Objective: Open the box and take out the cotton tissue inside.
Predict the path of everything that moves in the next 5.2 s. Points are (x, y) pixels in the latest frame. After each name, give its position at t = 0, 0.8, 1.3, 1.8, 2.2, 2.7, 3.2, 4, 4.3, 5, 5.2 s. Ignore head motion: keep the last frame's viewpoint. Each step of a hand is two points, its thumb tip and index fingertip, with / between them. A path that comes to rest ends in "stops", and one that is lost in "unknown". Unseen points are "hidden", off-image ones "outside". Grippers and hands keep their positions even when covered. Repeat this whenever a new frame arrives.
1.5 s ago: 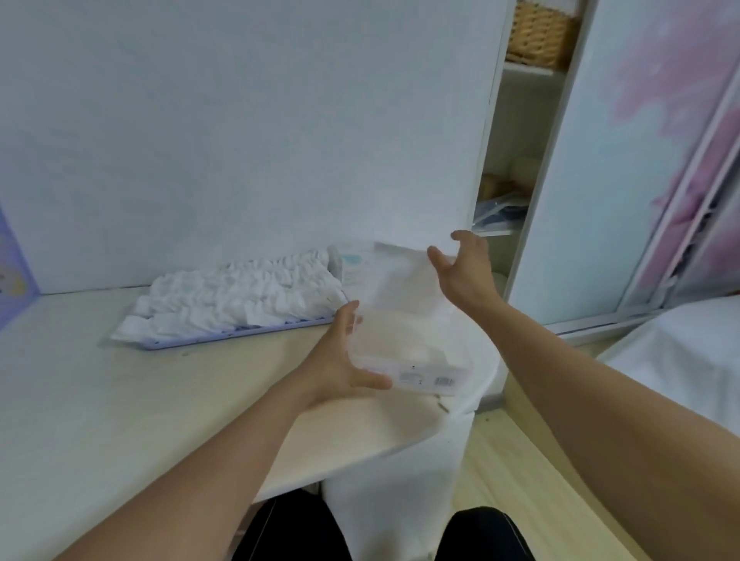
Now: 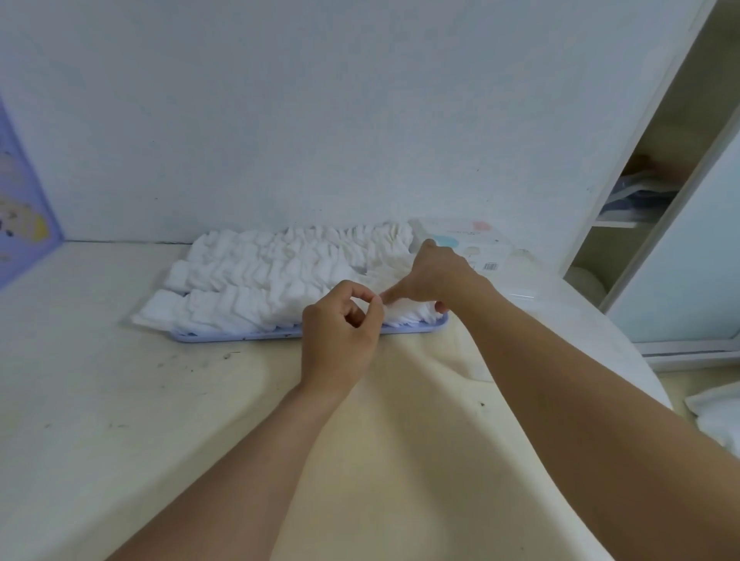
stack of white cotton pads: hidden (412, 298) (422, 266) (410, 286) (396, 293) (385, 296) (392, 306) (374, 300) (378, 306) (378, 285) (396, 297)
left hand: (374, 301)/(376, 309) (382, 300)/(381, 301) (369, 289)/(369, 296) (381, 280)/(393, 281) (367, 267)/(381, 271) (361, 270)/(372, 268) (381, 277)/(392, 276) (364, 281)/(391, 287) (360, 257)/(388, 274) (367, 299)/(397, 283) (383, 305)/(415, 288)
right hand: (374, 301)/(422, 260) (418, 272)/(427, 277) (410, 258)/(427, 256) (415, 277)/(404, 257) (401, 305)/(408, 257) (402, 306)/(404, 287) (398, 295)/(396, 274) (357, 309)/(385, 251) (392, 284)/(389, 251) (366, 326)/(394, 240) (368, 322)/(389, 251)

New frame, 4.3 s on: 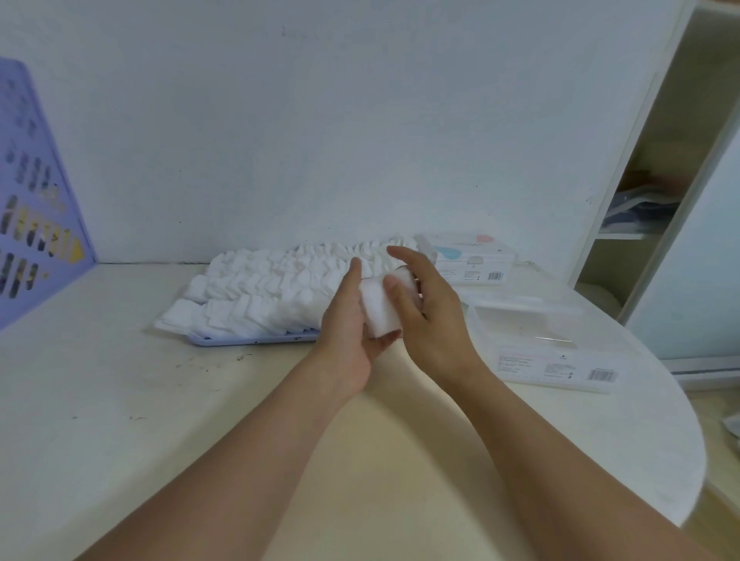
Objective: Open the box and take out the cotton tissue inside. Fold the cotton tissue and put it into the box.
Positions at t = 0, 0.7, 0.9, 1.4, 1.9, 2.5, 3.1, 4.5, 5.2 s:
stack of white cotton pads: (382, 304) (380, 282) (397, 293) (390, 298) (386, 304) (408, 297) (396, 293) (568, 349) hidden
left hand: (363, 258)/(390, 276) (370, 296)/(399, 282) (385, 301)/(417, 286) (401, 276)/(414, 284) (409, 291)/(421, 299) (388, 262)/(426, 287) (383, 273)/(391, 268) (484, 372)/(480, 361) (451, 363)/(436, 330)
right hand: (393, 281)/(389, 252) (369, 318)/(393, 240) (371, 315)/(389, 250) (386, 315)/(386, 250) (378, 334)/(382, 259) (371, 310)/(384, 252) (381, 299)/(384, 256) (538, 338)/(568, 309) (529, 336)/(571, 293)

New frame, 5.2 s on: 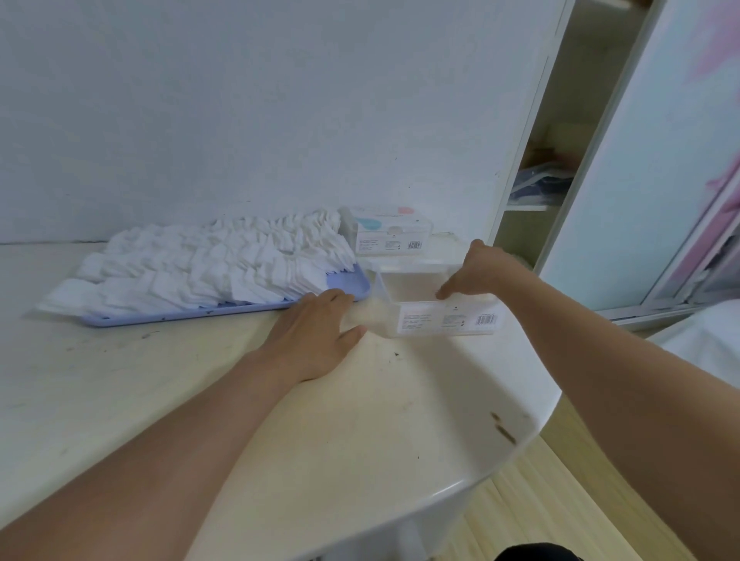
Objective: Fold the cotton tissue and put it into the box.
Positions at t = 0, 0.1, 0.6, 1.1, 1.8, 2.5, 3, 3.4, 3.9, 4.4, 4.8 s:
stack of white cotton pads: hidden hidden hidden (284, 281) (279, 285) (289, 246) (302, 251) (315, 244) (314, 249) (314, 244) (309, 251)
left hand: (364, 324)/(352, 295) (362, 323)/(350, 295) (274, 249)/(285, 252) (235, 278)/(257, 265) (248, 296)/(262, 283) (293, 255)/(297, 250) (306, 265)/(307, 260) (294, 272)/(313, 262) (280, 265)/(311, 264) (285, 266)/(303, 258) (288, 258)/(310, 259)
right hand: (437, 297)/(474, 256) (445, 301)/(471, 267) (333, 231)/(351, 233) (266, 298)/(307, 285) (294, 283)/(318, 289) (296, 253)/(291, 240) (302, 242)/(300, 231) (320, 225)/(312, 224) (317, 233)/(310, 233) (325, 218)/(319, 221) (310, 241)/(310, 235)

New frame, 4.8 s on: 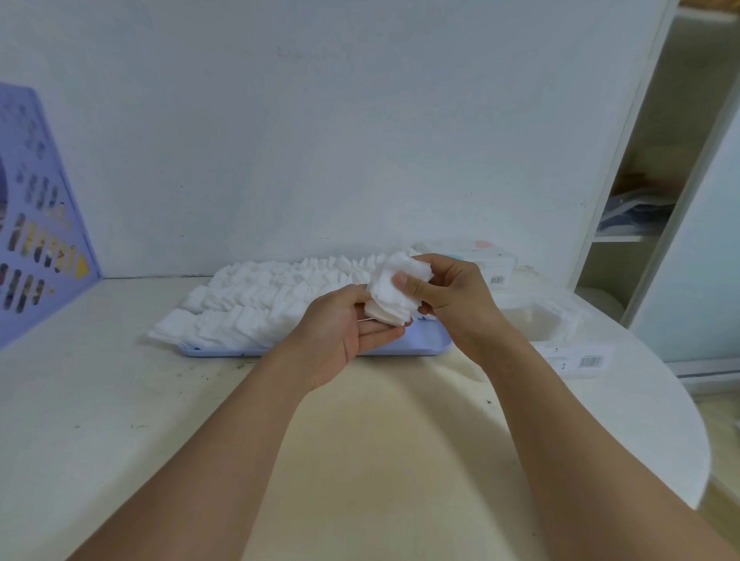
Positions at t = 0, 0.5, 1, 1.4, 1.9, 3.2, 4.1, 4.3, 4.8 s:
left hand: (375, 295)/(396, 295) (380, 302)/(397, 299) (380, 298)/(398, 299) (374, 296)/(394, 298) (377, 297)/(397, 297) (379, 296)/(392, 293) (380, 293)/(393, 289) (380, 271)/(393, 284) (371, 289)/(388, 290)
right hand: (398, 278)/(396, 272) (404, 271)/(398, 267) (404, 268)/(398, 267) (412, 260)/(410, 249) (409, 267)/(401, 259) (410, 265)/(414, 266) (406, 268)/(412, 269) (400, 272)/(406, 269) (384, 287)/(380, 268)

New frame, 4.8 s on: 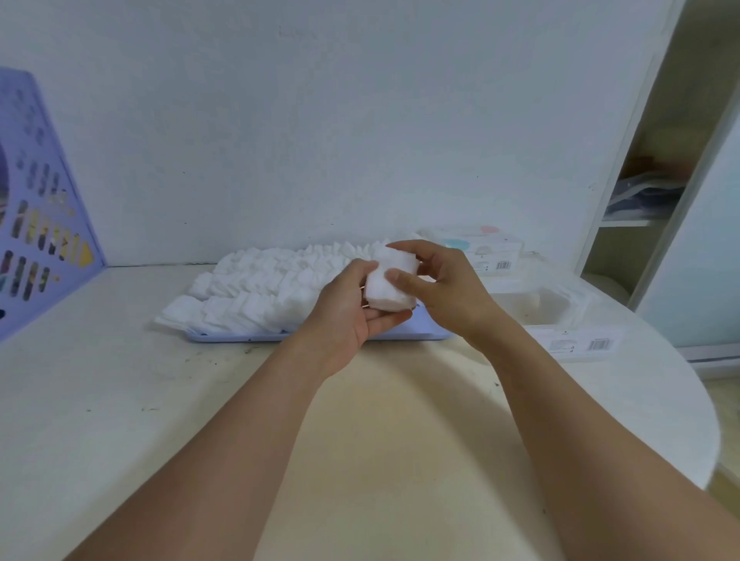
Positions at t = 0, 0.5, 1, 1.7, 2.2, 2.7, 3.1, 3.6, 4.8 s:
stack of white cotton pads: (391, 279) (405, 276) (401, 274) (405, 267) (401, 267) (401, 271) (397, 273) (394, 283) (402, 286)
left hand: (378, 272)/(396, 274) (396, 301)/(409, 273) (377, 285)/(397, 275) (372, 279)/(386, 276) (365, 279)/(381, 271) (381, 278)/(393, 268) (377, 280)/(387, 271) (376, 272)/(379, 274) (388, 262)/(400, 287)
right hand: (392, 271)/(387, 252) (412, 274)/(403, 262) (414, 275)/(405, 259) (417, 266)/(409, 253) (421, 261)/(413, 242) (413, 269)/(408, 256) (410, 279)/(410, 260) (409, 289)/(395, 266) (399, 281)/(395, 243)

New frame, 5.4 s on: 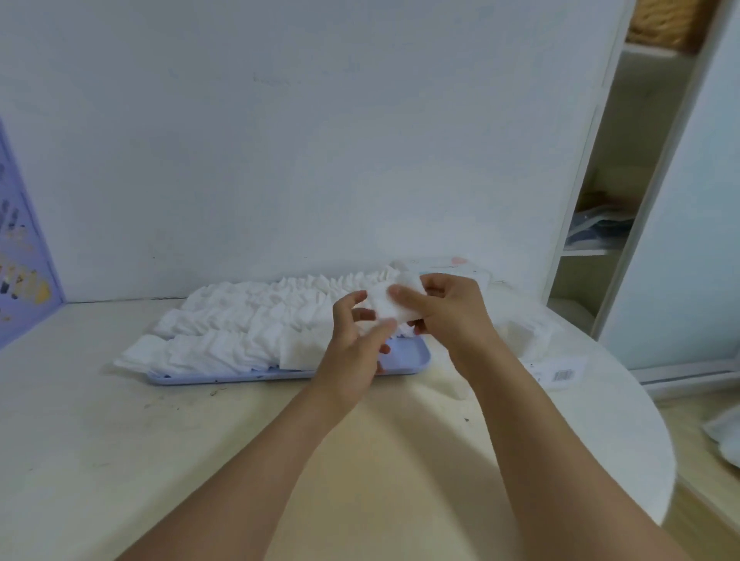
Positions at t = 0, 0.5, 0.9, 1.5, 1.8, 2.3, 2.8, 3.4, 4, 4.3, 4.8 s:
stack of white cotton pads: (394, 300) (501, 344) (520, 351) (515, 342) stops
stack of white cotton pads: hidden hidden hidden hidden (307, 343) (309, 344) (346, 289) (365, 299) (362, 302) (359, 308) (343, 306)
left hand: (387, 321)/(375, 300) (453, 399)/(462, 341) (451, 396)/(463, 342) (333, 304)/(340, 292) (269, 332)/(286, 325) (285, 339)/(292, 338) (342, 283)/(352, 302) (344, 300)/(364, 309) (346, 314)/(365, 309) (343, 288)/(367, 304) (334, 308)/(351, 308)
right hand: (393, 291)/(402, 296) (483, 337)/(512, 319) (496, 343)/(520, 302) (398, 276)/(410, 278) (298, 354)/(346, 343) (327, 349)/(348, 348) (348, 309)/(338, 297) (364, 284)/(361, 282) (365, 280)/(359, 286) (361, 289)/(358, 295) (359, 290)/(360, 302)

